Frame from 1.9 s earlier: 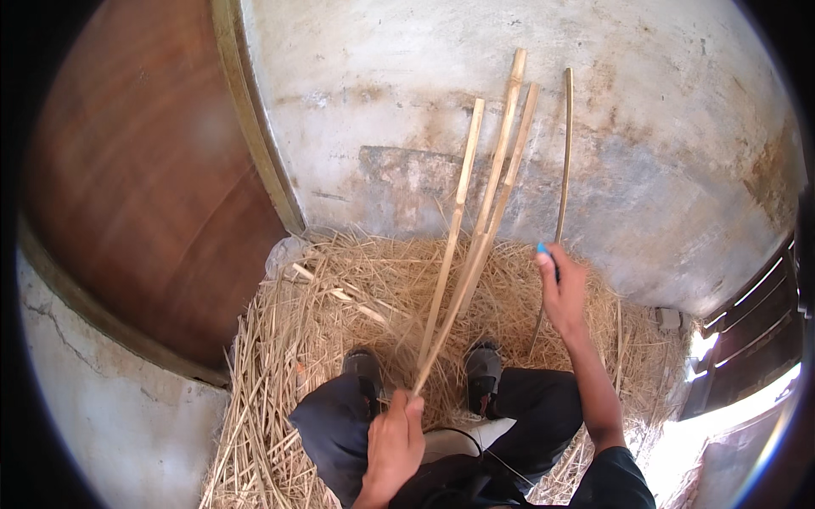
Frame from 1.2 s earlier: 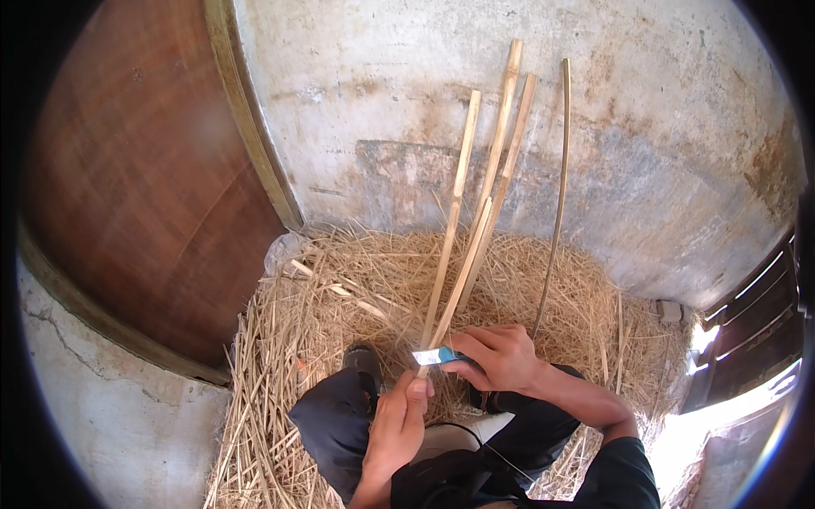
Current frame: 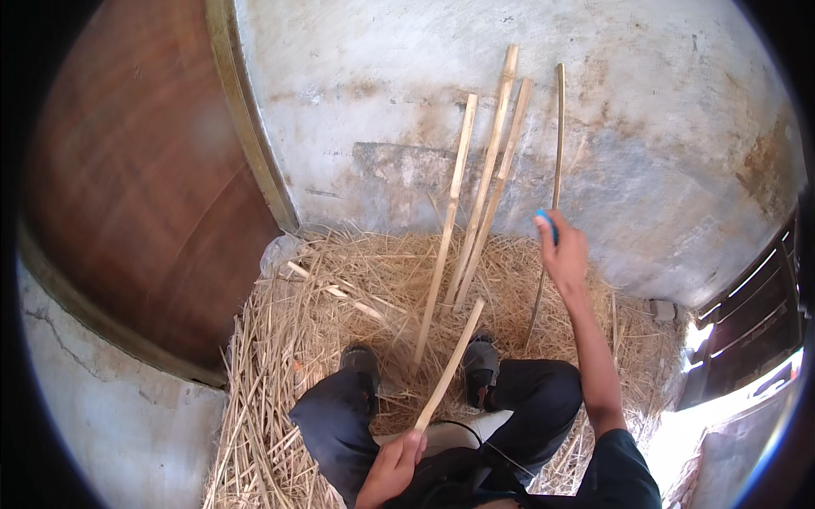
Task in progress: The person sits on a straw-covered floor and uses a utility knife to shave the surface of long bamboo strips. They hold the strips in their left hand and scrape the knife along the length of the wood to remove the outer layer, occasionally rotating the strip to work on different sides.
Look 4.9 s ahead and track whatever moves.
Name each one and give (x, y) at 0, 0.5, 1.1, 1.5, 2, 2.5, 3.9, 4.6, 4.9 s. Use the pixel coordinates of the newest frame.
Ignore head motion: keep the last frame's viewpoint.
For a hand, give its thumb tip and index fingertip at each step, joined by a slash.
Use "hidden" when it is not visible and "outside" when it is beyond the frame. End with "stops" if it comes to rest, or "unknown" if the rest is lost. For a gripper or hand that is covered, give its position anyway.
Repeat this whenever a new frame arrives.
flat split bamboo strip: (447, 375) (418, 328) (446, 304) (442, 303) (432, 307) (446, 361) (451, 367) (439, 313) (430, 308)
blue utility knife: (545, 220) (493, 275) (450, 347) (439, 363) (435, 358) (529, 246) (507, 256) (436, 360) (431, 362)
left hand: (413, 432)/(424, 440) (393, 388)/(412, 406) (414, 379)/(429, 394) (419, 380)/(419, 387) (418, 379)/(414, 385) (417, 415)/(415, 423) (411, 423)/(418, 445) (407, 387)/(415, 403) (412, 381)/(412, 390)
right hand: (533, 229)/(532, 226) (488, 280)/(489, 274) (449, 361)/(450, 339) (439, 376)/(439, 351) (435, 370)/(437, 347) (518, 252)/(518, 250) (496, 265)/(498, 257) (436, 375)/(438, 353) (431, 375)/(437, 353)

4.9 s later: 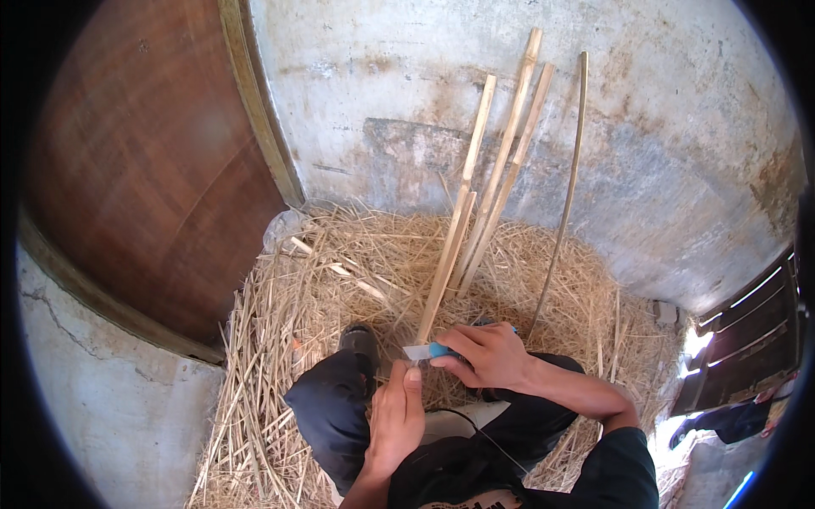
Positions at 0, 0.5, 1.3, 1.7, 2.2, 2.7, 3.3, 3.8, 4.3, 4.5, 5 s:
flat split bamboo strip: (437, 293) (439, 331) (415, 325) (415, 312) (427, 306) (427, 306) (425, 305) (420, 306) (419, 305) (416, 305) (410, 313)
blue utility knife: (434, 350) (501, 249) (510, 279) (475, 303) (436, 367) (432, 359) (429, 354) (427, 353) (426, 352) (427, 350) (459, 326)
left hand: (413, 369)/(413, 378) (412, 401)/(409, 406) (384, 388)/(410, 399) (389, 374)/(407, 391) (398, 369)/(418, 388) (408, 374)/(422, 387) (420, 369)/(422, 376) (414, 368)/(425, 382) (415, 369)/(420, 377) (412, 373)/(419, 380) (401, 377)/(407, 398)
right hand: (433, 364)/(441, 341) (496, 257)/(496, 251) (501, 278)/(506, 283) (468, 315)/(468, 306) (437, 379)/(436, 356) (432, 375)/(434, 351) (430, 368)/(435, 343) (428, 368)/(433, 344) (427, 365)/(433, 343) (447, 327)/(456, 306) (453, 338)/(458, 318)

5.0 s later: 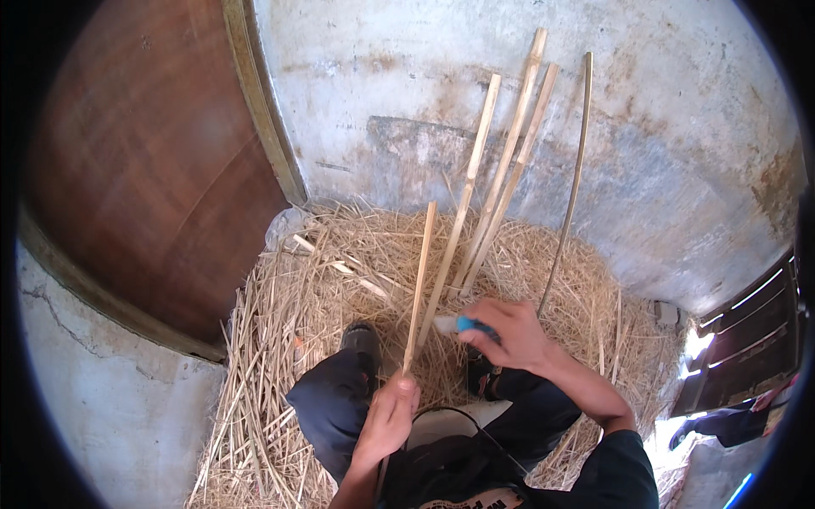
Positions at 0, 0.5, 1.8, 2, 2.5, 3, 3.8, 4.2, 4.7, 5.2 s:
flat split bamboo strip: (415, 312) (429, 301) (432, 304) (434, 305) (434, 303) (434, 303) (429, 306) (431, 302) (449, 338) (429, 307)
blue utility knife: (465, 324) (438, 355) (456, 351) (448, 350) (441, 349) (440, 349) (451, 341) (436, 350) (536, 233) (452, 343)
left hand: (406, 376)/(411, 397) (424, 372)/(420, 365) (426, 371)/(422, 376) (431, 372)/(424, 374) (429, 368)/(424, 366) (428, 373)/(423, 368) (414, 371)/(422, 393) (427, 373)/(423, 365) (431, 408)/(425, 410) (410, 372)/(419, 401)
right hand: (459, 336)/(463, 316) (439, 370)/(441, 344) (453, 361)/(454, 336) (447, 367)/(449, 339) (444, 363)/(447, 340) (446, 350)/(451, 328) (450, 353)/(452, 332) (438, 366)/(440, 341) (522, 236)/(522, 234) (451, 355)/(452, 334)

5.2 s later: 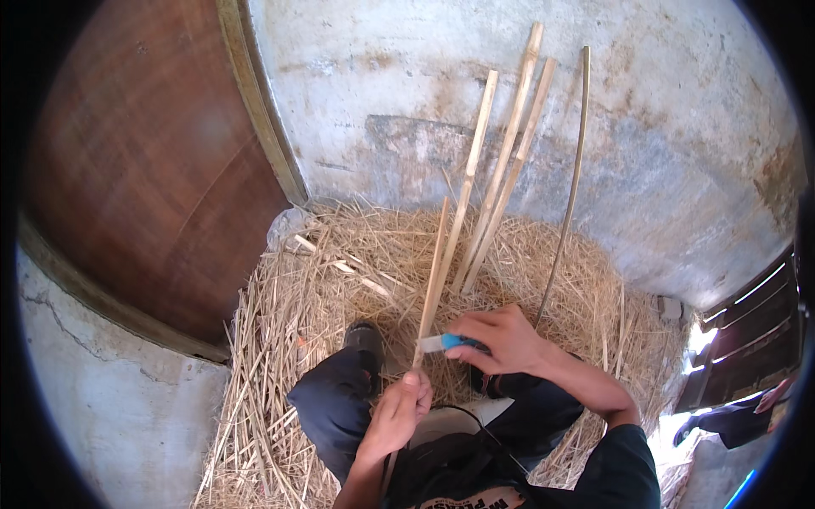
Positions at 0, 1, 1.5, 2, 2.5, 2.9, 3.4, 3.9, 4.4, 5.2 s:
flat split bamboo strip: (428, 305) (437, 341) (449, 325) (440, 315) (440, 286) (436, 286) (431, 284) (429, 283) (425, 301) (430, 291)
blue utility knife: (451, 341) (538, 222) (495, 275) (488, 271) (445, 351) (440, 348) (436, 346) (434, 342) (457, 341) (442, 346)
left hand: (410, 370)/(419, 400) (424, 407)/(424, 412) (442, 387)/(428, 387) (428, 387)/(423, 379) (422, 377)/(420, 364) (418, 372)/(426, 375) (415, 368)/(423, 380) (412, 364)/(421, 379) (412, 377)/(416, 393) (419, 378)/(411, 388)
right hand: (450, 353)/(451, 332) (524, 222)/(526, 220) (461, 292)/(456, 284) (473, 287)/(472, 284) (445, 367)/(446, 339) (441, 366)/(446, 338) (438, 361)/(440, 331) (436, 357)/(441, 331) (450, 358)/(448, 336) (441, 363)/(445, 337)

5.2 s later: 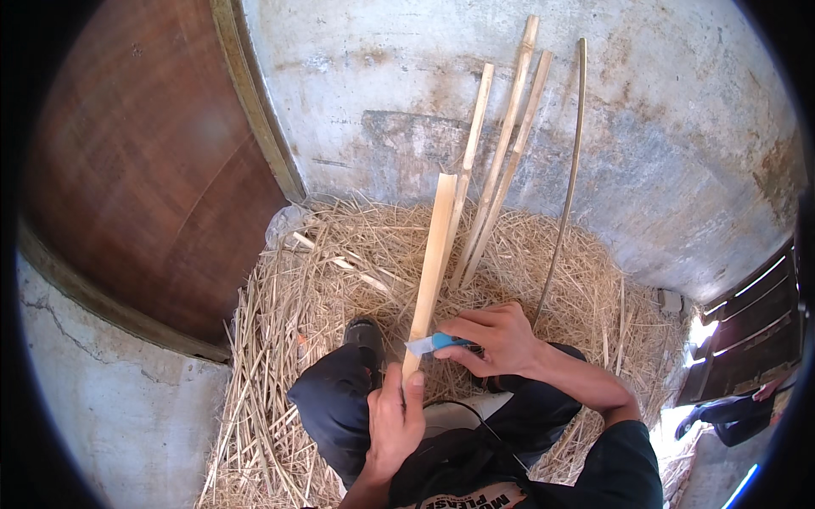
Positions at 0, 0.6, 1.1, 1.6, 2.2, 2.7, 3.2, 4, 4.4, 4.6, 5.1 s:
flat split bamboo strip: (428, 286) (427, 302) (422, 312) (431, 295) (436, 319) (425, 307) (431, 289) (407, 317) (433, 295) (426, 293) (472, 345)
blue utility knife: (441, 341) (460, 285) (475, 292) (436, 345) (473, 272) (471, 305) (440, 335) (500, 267) (438, 344) (433, 341) (535, 209)
left hand: (419, 374)/(410, 384) (417, 384)/(411, 394) (399, 387)/(410, 413) (418, 377)/(418, 384) (422, 395)/(415, 401) (413, 382)/(403, 391) (422, 369)/(411, 377) (399, 391)/(397, 400) (417, 376)/(418, 382) (415, 377)/(412, 375) (434, 415)/(430, 418)
right hand: (440, 358)/(443, 332) (455, 298)/(460, 283) (466, 304)/(470, 286) (437, 361)/(440, 338) (467, 283)/(469, 264) (463, 317)/(471, 299) (438, 352)/(448, 328) (485, 276)/(486, 265) (438, 360)/(440, 335) (432, 356)/(437, 333) (525, 207)/(522, 207)

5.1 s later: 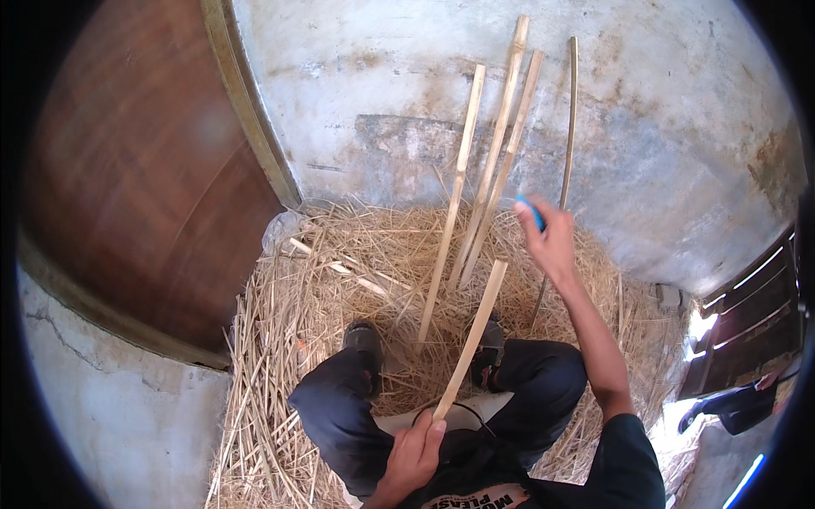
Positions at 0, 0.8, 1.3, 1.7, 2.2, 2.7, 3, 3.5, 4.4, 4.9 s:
flat split bamboo strip: (470, 346) (416, 340) (445, 336) (457, 323) (428, 293) (435, 292) (432, 292) (424, 299) (421, 300) (427, 294)
blue utility knife: (528, 209) (509, 257) (506, 251) (504, 250) (462, 333) (443, 346) (440, 343) (433, 344) (443, 342) (432, 346)
left hand: (434, 417)/(430, 420) (392, 378)/(426, 405) (410, 375)/(454, 413) (436, 378)/(452, 387) (406, 368)/(423, 384) (420, 372)/(420, 370) (418, 367)/(422, 366) (410, 366)/(418, 393) (412, 373)/(412, 377) (424, 368)/(415, 373)
right hand: (518, 207)/(516, 208) (496, 268)/(507, 261) (478, 267)/(456, 258) (462, 269)/(467, 265) (455, 351)/(456, 322) (443, 366)/(445, 335) (440, 361)/(443, 332) (434, 360)/(438, 335) (441, 355)/(447, 331) (432, 360)/(441, 337)

